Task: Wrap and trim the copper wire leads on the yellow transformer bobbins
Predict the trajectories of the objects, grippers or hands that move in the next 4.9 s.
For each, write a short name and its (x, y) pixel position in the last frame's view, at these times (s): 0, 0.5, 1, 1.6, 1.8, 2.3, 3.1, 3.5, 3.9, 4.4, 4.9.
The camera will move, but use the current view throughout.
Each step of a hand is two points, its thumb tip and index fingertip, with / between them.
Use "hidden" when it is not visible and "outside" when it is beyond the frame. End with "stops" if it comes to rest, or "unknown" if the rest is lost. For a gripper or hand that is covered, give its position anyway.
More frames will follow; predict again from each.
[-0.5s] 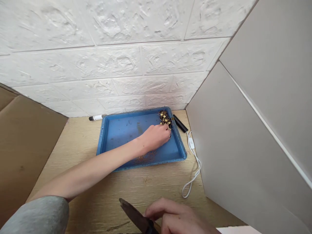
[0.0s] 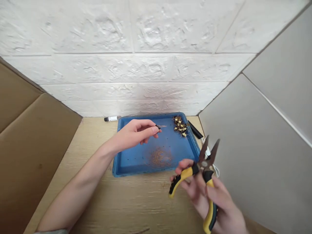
yellow and black long-nose pliers: (202, 172) (203, 81) (182, 91) (166, 103) (163, 104) (175, 111) (198, 143) (198, 145) (178, 112) (158, 113) (159, 113)
yellow transformer bobbin with copper leads: (158, 127) (148, 116) (146, 116) (146, 120) (145, 120) (148, 127) (145, 133) (143, 132) (143, 133) (140, 126) (141, 126)
left hand: (163, 129)/(157, 136) (150, 119)/(147, 121) (149, 118)/(148, 120) (148, 120)/(146, 126) (148, 120)/(146, 125) (149, 127)/(148, 133) (146, 131)/(145, 139) (143, 131)/(143, 139) (143, 131)/(144, 137) (138, 123)/(142, 128) (142, 124)/(143, 131)
right hand: (210, 185)/(199, 184) (186, 87)/(189, 100) (165, 100)/(165, 107) (150, 113)/(148, 120) (149, 111)/(151, 121) (160, 117)/(164, 127) (188, 144)/(191, 140) (190, 145)/(194, 144) (159, 122)/(158, 123) (143, 126)/(139, 124) (146, 121)/(143, 128)

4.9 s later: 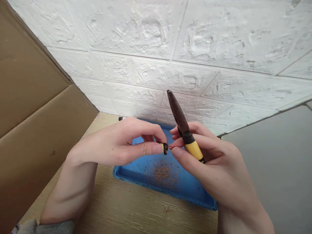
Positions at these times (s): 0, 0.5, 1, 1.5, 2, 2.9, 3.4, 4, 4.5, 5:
yellow and black long-nose pliers: (187, 136) (190, 130) (190, 133) (194, 130) (191, 129) (202, 126) (208, 127) (210, 128) (203, 127) (223, 128)
yellow transformer bobbin with copper leads: (164, 149) (167, 143) (165, 144) (165, 136) (167, 138) (172, 132) (176, 131) (180, 137) (173, 134) (172, 135)
left hand: (165, 147)/(164, 154) (170, 143)/(166, 146) (171, 145)/(166, 147) (169, 138)/(166, 140) (172, 139)/(167, 142) (181, 128)/(174, 145) (196, 113)/(177, 143) (193, 129)/(185, 147) (179, 129)/(182, 130) (179, 131)/(182, 133)
right hand: (171, 145)/(169, 156) (170, 142)/(169, 150) (168, 151)/(170, 154) (167, 143)/(171, 148) (171, 137)/(168, 146) (175, 136)/(176, 141) (165, 150)/(181, 133) (180, 135)/(179, 131) (186, 124)/(189, 151) (185, 137)/(190, 141)

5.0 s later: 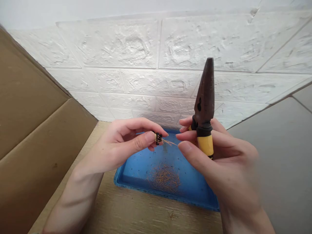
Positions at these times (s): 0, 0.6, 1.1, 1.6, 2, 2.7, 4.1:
yellow and black long-nose pliers: (203, 128) (183, 131) (190, 132) (190, 135) (189, 138) (183, 134) (184, 137)
yellow transformer bobbin with copper leads: (158, 138) (159, 139) (158, 138) (159, 140) (159, 144) (160, 147) (167, 160)
left hand: (164, 134)/(167, 136) (167, 132)/(173, 137) (166, 134)/(171, 137) (165, 136)/(174, 138) (168, 140)/(174, 141) (168, 142)/(169, 149) (179, 167)/(173, 165)
right hand: (173, 139)/(175, 143) (165, 142)/(165, 155) (165, 144)/(165, 143) (166, 145)/(166, 149) (169, 143)/(167, 156) (167, 143)/(168, 156) (170, 149)/(174, 162)

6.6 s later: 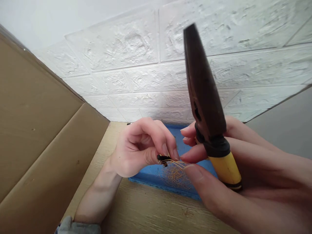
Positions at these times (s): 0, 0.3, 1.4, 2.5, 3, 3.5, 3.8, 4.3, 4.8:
yellow and black long-nose pliers: (214, 146) (213, 139) (201, 140) (209, 134) (204, 133) (201, 129) (199, 126) (198, 125) (213, 122)
yellow transformer bobbin with copper leads: (163, 159) (167, 156) (174, 158) (179, 157) (179, 153) (175, 146) (177, 150) (172, 150) (174, 141)
left hand: (171, 154)/(163, 161) (176, 155)/(165, 158) (182, 156)/(166, 161) (182, 156)/(182, 161) (187, 150)/(184, 155) (182, 141)/(183, 145) (187, 147)/(182, 148) (178, 143)/(172, 148) (184, 132)/(183, 138)
right hand: (189, 158)/(190, 176) (185, 149)/(178, 159) (171, 148)/(170, 139) (178, 142)/(179, 151) (178, 143)/(177, 155) (174, 144)/(173, 143) (169, 143)/(169, 136) (177, 136)/(168, 161) (169, 151)/(177, 139)

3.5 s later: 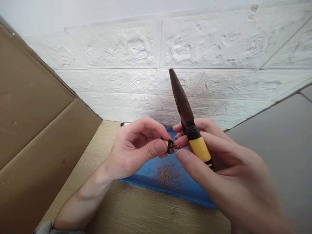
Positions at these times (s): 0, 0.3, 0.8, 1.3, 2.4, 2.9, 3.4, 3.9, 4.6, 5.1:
yellow and black long-nose pliers: (192, 132) (191, 129) (190, 129) (203, 126) (210, 136) (209, 134) (215, 132) (199, 131) (193, 133) (192, 133)
yellow transformer bobbin with copper leads: (169, 146) (171, 150) (166, 150) (168, 141) (176, 157) (178, 158) (174, 145) (172, 144) (166, 145) (165, 143)
left hand: (176, 142)/(176, 145) (180, 147)/(175, 148) (173, 143)/(166, 148) (178, 134)/(176, 139) (187, 149)/(173, 172) (184, 148)/(173, 163) (181, 156)/(178, 141) (181, 157)/(183, 137) (174, 163)/(167, 143) (172, 145)/(166, 141)
right hand: (167, 144)/(167, 144) (163, 143)/(164, 138) (171, 138)/(162, 159) (163, 151)/(172, 140) (171, 150)/(180, 164) (160, 148)/(165, 140) (181, 139)/(179, 153) (182, 144)/(181, 158) (170, 142)/(171, 139) (176, 144)/(170, 159)

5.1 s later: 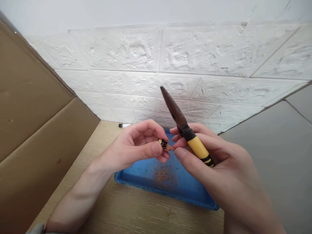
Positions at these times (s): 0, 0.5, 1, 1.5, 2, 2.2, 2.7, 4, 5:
yellow and black long-nose pliers: (188, 134) (191, 134) (186, 142) (181, 140) (181, 141) (190, 138) (191, 144) (193, 144) (182, 151)
yellow transformer bobbin with copper leads: (163, 144) (157, 146) (158, 150) (160, 155) (161, 159) (154, 152) (130, 136) (127, 135) (126, 138)
left hand: (169, 145)/(163, 141) (165, 146)/(157, 142) (169, 162)/(158, 150) (175, 175)/(159, 157) (169, 164)/(157, 160) (163, 159)/(153, 156) (136, 132)/(130, 139) (134, 132)/(127, 136) (136, 151)/(123, 140)
right hand: (173, 145)/(167, 158) (166, 145)/(168, 145) (171, 150)/(164, 158) (171, 149)/(165, 163) (160, 151)/(164, 154) (177, 149)/(175, 158) (181, 151)/(182, 153) (188, 149)/(188, 158) (182, 153)/(181, 162)

